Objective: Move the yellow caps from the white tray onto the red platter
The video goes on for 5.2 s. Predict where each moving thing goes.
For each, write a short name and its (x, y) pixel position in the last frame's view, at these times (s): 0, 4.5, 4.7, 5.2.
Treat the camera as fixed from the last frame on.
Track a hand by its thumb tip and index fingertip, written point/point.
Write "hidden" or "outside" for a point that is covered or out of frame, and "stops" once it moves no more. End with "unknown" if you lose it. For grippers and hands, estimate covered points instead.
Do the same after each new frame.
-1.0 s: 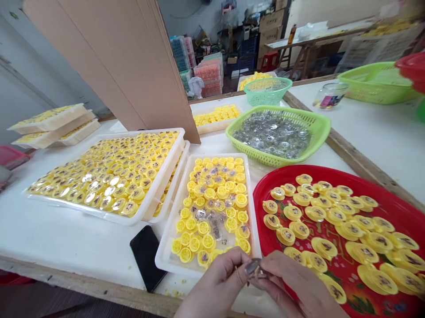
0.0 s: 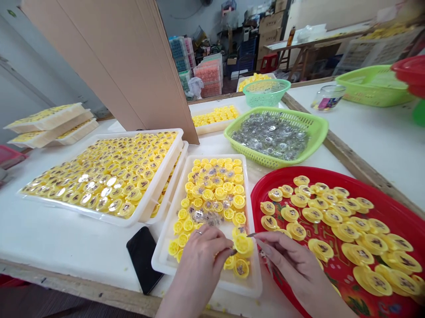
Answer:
left hand: (229, 247)/(234, 251) (221, 229)/(223, 235) (222, 230)/(225, 235) (232, 255)/(237, 246)
right hand: (264, 246)/(254, 241) (290, 269)/(277, 254) (273, 257)/(262, 244) (249, 249)/(248, 255)

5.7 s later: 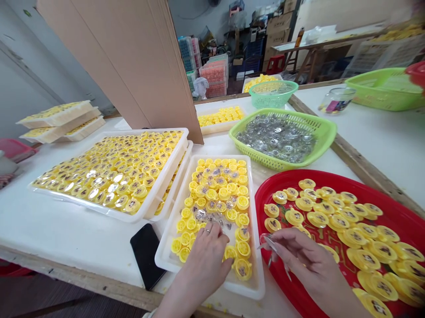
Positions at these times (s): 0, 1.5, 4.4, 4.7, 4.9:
yellow plastic cap: (230, 254) (245, 250) hidden hidden hidden
clear printed disc: (265, 240) (271, 248) hidden hidden hidden
left hand: (229, 256)/(229, 245) (238, 261)/(243, 242) (228, 229)/(230, 234) (227, 225)/(229, 233) (236, 229)/(236, 243)

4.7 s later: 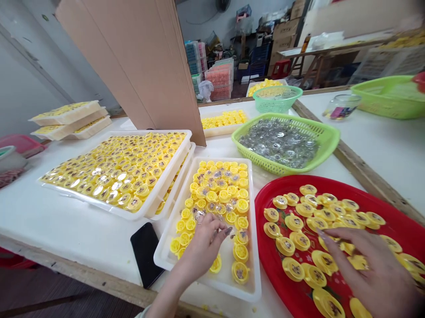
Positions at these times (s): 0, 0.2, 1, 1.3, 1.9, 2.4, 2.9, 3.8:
yellow plastic cap: (230, 217) (230, 217) hidden hidden (233, 230) (244, 251) (256, 254) (260, 271)
clear printed disc: (231, 231) (237, 235) (277, 239) (278, 239) (273, 246) (270, 244) (268, 242) hidden
left hand: (226, 227)/(229, 235) (235, 231)/(235, 246) (227, 224)/(236, 214) (223, 221)/(234, 214) (238, 237)/(231, 227) (264, 257)/(252, 245) (245, 245)/(256, 245) (264, 272)/(268, 266)
right hand: (327, 240)/(326, 234) (270, 242)/(264, 236) (281, 239)/(281, 244) (282, 242)/(282, 246) (276, 244)/(280, 252) (276, 249)/(275, 245) (276, 248)/(272, 243) unknown

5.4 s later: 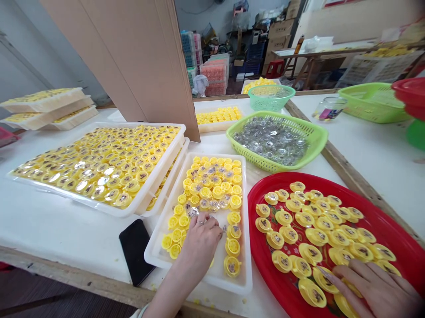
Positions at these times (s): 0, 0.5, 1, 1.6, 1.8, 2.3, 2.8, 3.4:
yellow plastic cap: hidden hidden hidden hidden hidden (218, 238) (216, 227) (232, 235)
clear printed disc: hidden (227, 235) (244, 252) (278, 229) (280, 232) (272, 245) (244, 240) hidden
left hand: (218, 233)/(224, 239) (228, 232)/(227, 245) (245, 240)/(244, 254) (237, 207)/(236, 199) (235, 209)/(233, 202) (226, 241)/(216, 224) (227, 222)/(220, 218) (225, 236)/(236, 229)

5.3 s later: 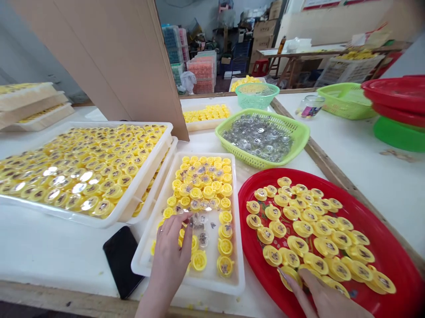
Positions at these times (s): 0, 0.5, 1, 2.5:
yellow plastic cap: (199, 260) (199, 260) (199, 260) (208, 248)
clear printed disc: hidden hidden (215, 227) (257, 238)
left hand: (189, 227)/(194, 218) (209, 233)/(212, 233) (211, 226)/(213, 231) (207, 256)/(206, 239)

